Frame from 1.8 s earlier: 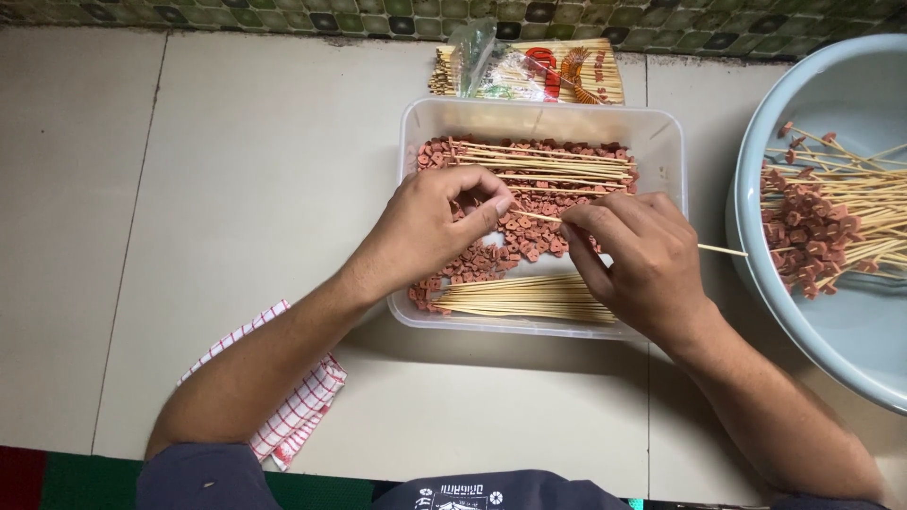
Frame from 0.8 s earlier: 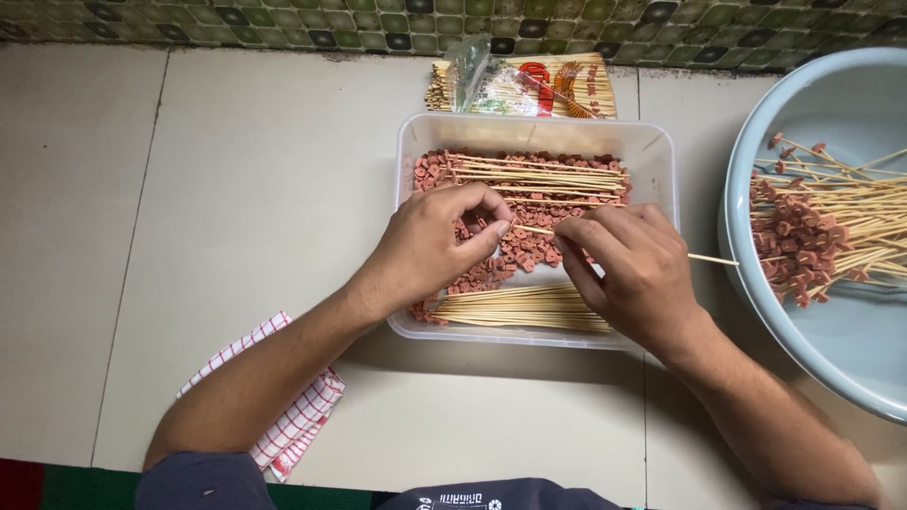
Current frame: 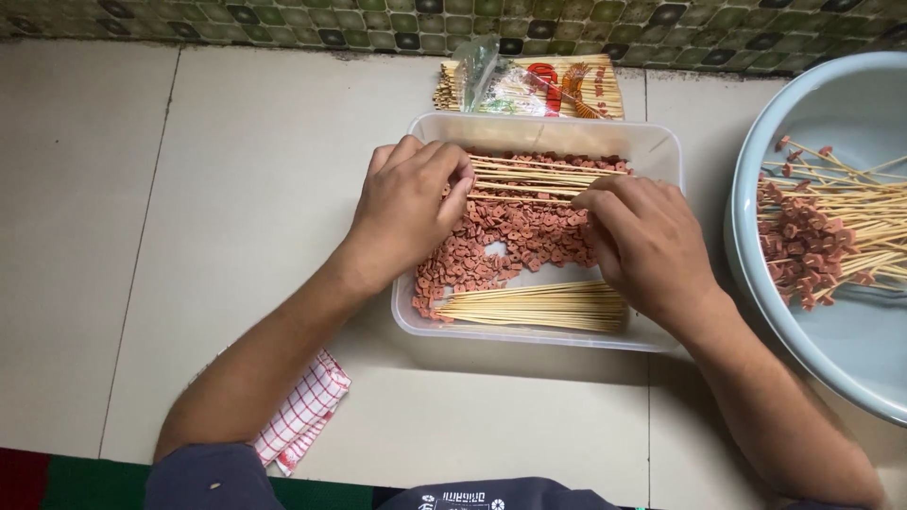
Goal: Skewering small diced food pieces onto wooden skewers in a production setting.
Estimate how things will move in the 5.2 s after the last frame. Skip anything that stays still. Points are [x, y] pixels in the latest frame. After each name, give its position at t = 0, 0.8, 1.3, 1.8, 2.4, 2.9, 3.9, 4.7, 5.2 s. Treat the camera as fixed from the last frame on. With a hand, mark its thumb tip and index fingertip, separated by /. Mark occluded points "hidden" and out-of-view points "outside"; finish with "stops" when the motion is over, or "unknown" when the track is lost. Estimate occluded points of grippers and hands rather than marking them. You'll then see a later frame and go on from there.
wooden skewer: hidden hidden hidden hidden hidden hidden hidden [591, 243] [611, 268]
left hand: [464, 187]/[462, 179] [453, 195]/[455, 183] [452, 196]/[455, 181] [452, 195]/[454, 184] [517, 273]/[521, 257] [500, 289]/[499, 272] [494, 299]/[492, 282] [480, 235]/[488, 209] [458, 237]/[462, 227]
right hand: [592, 213]/[579, 202] [577, 231]/[562, 202] [572, 243]/[562, 199] [573, 241]/[560, 201] [560, 266]/[548, 262] [557, 297]/[554, 284] [563, 290]/[554, 278] [568, 242]/[562, 232] [555, 253]/[543, 252]

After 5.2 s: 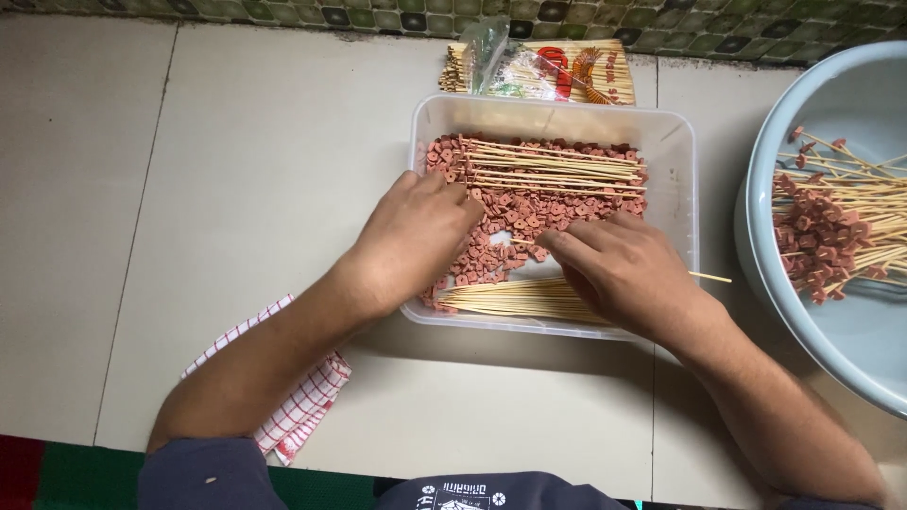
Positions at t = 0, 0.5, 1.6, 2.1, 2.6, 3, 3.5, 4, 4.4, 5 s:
left hand: [462, 227]/[466, 217] [446, 238]/[463, 219] [452, 231]/[472, 219] [453, 231]/[472, 219] [459, 233]/[477, 222] [509, 227]/[515, 213] [513, 210]/[510, 198] [509, 213]/[513, 201] [512, 212]/[523, 201] [517, 221]/[524, 209]
right hand: [562, 245]/[550, 244] [564, 248]/[551, 244] [572, 238]/[553, 230] [571, 237]/[555, 232] [575, 236]/[555, 230] [596, 223]/[576, 214] [589, 227]/[572, 226] stops

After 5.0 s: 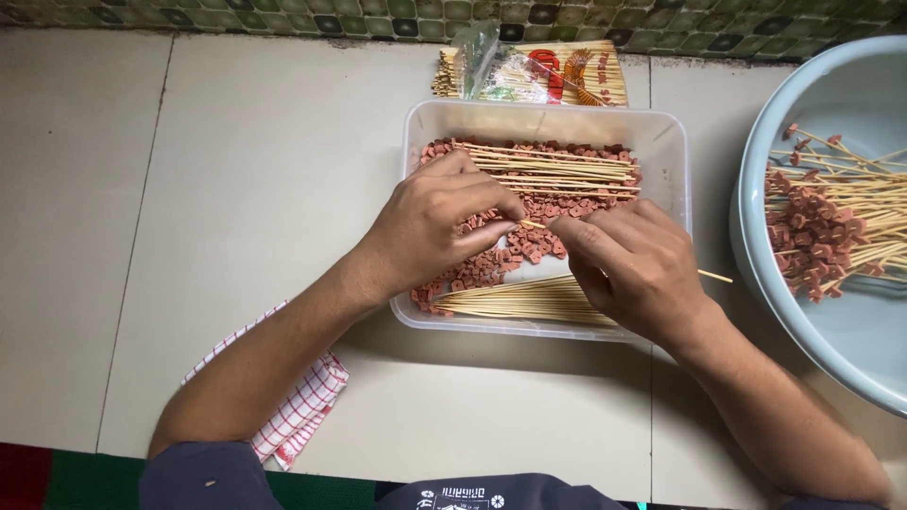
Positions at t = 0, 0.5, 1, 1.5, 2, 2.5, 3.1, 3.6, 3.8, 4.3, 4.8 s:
wooden skewer: [624, 251] [557, 181] [546, 174] [544, 177] [545, 176] hidden hidden hidden hidden hidden hidden
bunch of bare wooden skewers: [529, 300] [529, 300] [529, 300] [529, 300] [529, 300] [529, 300] [528, 302] [528, 299] [526, 290] [529, 272] [529, 270]
small pink sausage piece: [520, 222] [475, 168] hidden hidden hidden hidden hidden hidden hidden hidden hidden
left hand: [508, 225]/[516, 213] [471, 170]/[471, 162] [457, 168]/[465, 158] [452, 175]/[460, 171] [460, 173]/[462, 162] [515, 271]/[519, 249] [487, 316]/[496, 278] [482, 314]/[499, 272] [479, 301]/[499, 260] [474, 271]/[489, 236] [478, 276]/[490, 238]
right hand: [582, 230]/[559, 228] [623, 195]/[611, 184] [595, 207]/[581, 178] [589, 213]/[577, 185] [589, 219]/[573, 184] [561, 255]/[558, 254] [553, 316]/[553, 280] [560, 313]/[558, 279] [566, 305]/[561, 276] [568, 287]/[564, 264] [570, 277]/[564, 252]

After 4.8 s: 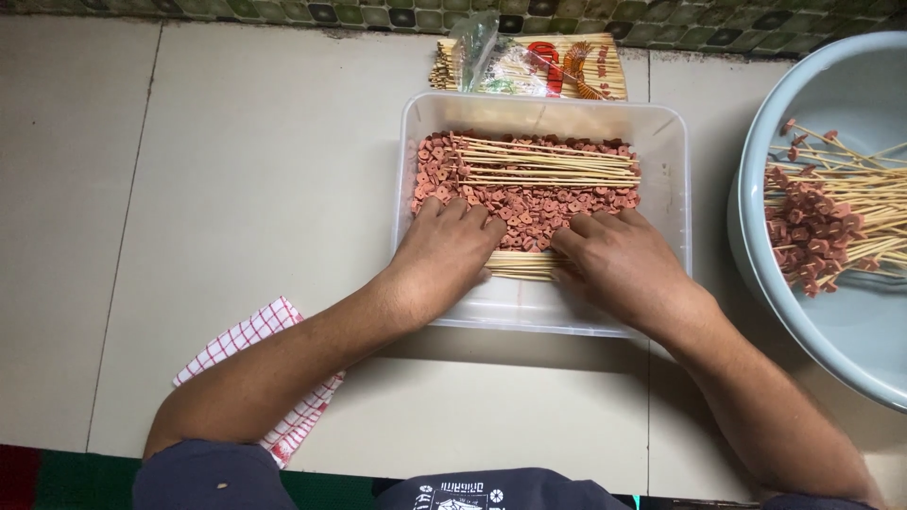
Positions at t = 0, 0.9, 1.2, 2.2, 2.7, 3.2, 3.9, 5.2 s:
wooden skewer: hidden [596, 219] [616, 224] [626, 244] [625, 243] [624, 244] [626, 240] [632, 233]
left hand: [477, 271]/[489, 232] [502, 218]/[487, 204] [502, 225]/[493, 207] [450, 236]/[472, 222] [450, 233]/[469, 223] [450, 234]/[469, 225] [455, 229]/[475, 221] [514, 217]/[523, 196]
right hand: [569, 272]/[563, 246] [578, 213]/[565, 211] [577, 217]/[569, 208] [560, 237]/[552, 237] [559, 237]/[552, 236] [558, 238]/[550, 238] [564, 229]/[555, 227] [579, 215]/[570, 216]

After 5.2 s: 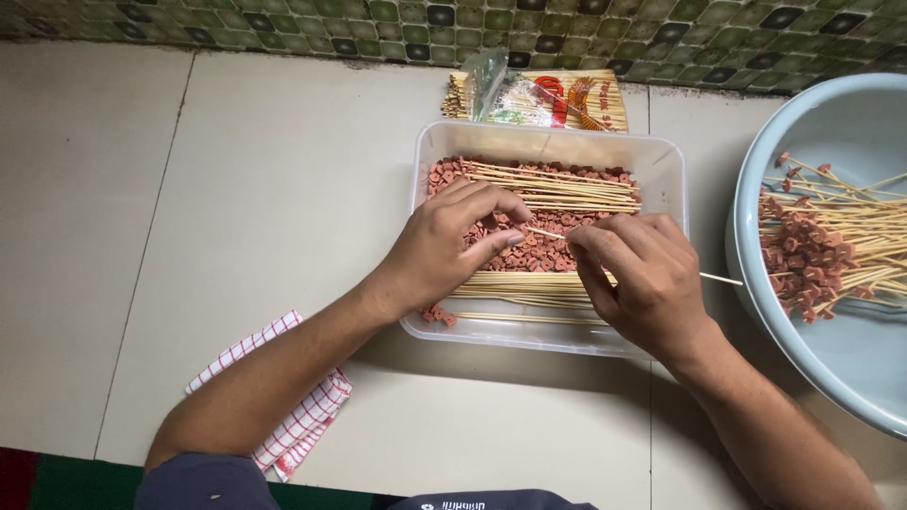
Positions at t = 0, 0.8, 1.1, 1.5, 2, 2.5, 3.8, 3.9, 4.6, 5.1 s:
wooden skewer: [633, 255] [639, 252] [633, 242] [553, 204] [544, 204] [544, 205] hidden hidden hidden hidden
left hand: [521, 237]/[529, 217] [520, 227]/[524, 212] [519, 228]/[516, 221] [464, 186]/[462, 176] [455, 196]/[454, 189] [453, 195]/[454, 186] [512, 288]/[511, 266] [507, 294]/[508, 271] [494, 301]/[498, 272] [489, 295]/[493, 269]
right hand: [583, 237]/[574, 237] [587, 233]/[577, 232] [587, 233]/[576, 227] [616, 213]/[605, 210] [589, 228]/[574, 200] [588, 234]/[571, 200] [566, 282]/[559, 282] [569, 282]/[559, 285] [567, 303]/[559, 281] [572, 296]/[564, 283]

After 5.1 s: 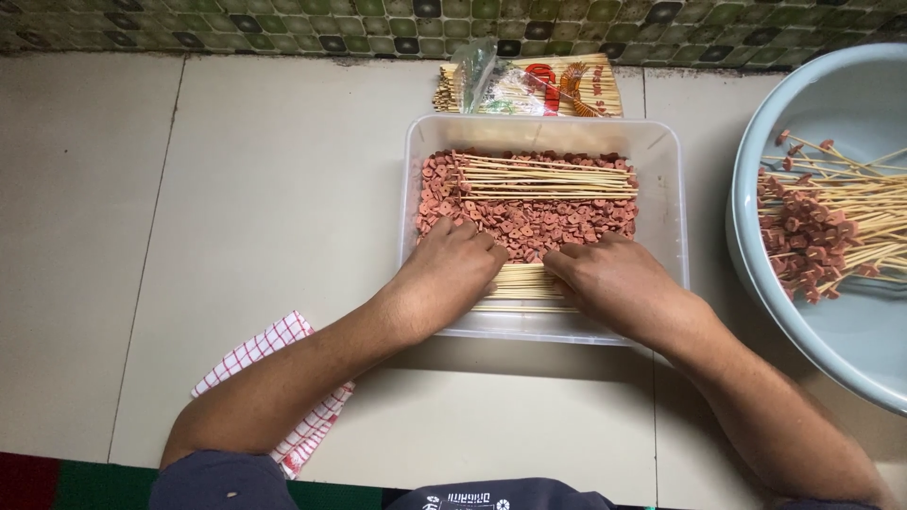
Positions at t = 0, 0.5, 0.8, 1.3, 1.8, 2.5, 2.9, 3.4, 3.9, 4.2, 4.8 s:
wooden skewer: hidden hidden [553, 259] [594, 232] [617, 265] [623, 264] [625, 253] stops
small pink sausage piece: hidden hidden hidden hidden hidden hidden [494, 231] [517, 218] [519, 223] [523, 228] [526, 231]
left hand: [485, 287]/[488, 261] [485, 278]/[488, 263] [493, 265]/[494, 247] [487, 214]/[485, 202] [502, 248]/[502, 231] [452, 232]/[460, 215] [488, 244]/[488, 223] [517, 230]/[522, 206] [516, 231]/[526, 209] [517, 232]/[526, 213] [524, 242]/[531, 207]
right hand: [568, 284]/[560, 271] [567, 281]/[561, 273] [575, 267]/[565, 255] [579, 226]/[566, 218] [552, 251]/[540, 249] [562, 254]/[548, 250] [586, 231]/[566, 231] [592, 231]/[574, 239] [585, 232]/[566, 237] stops

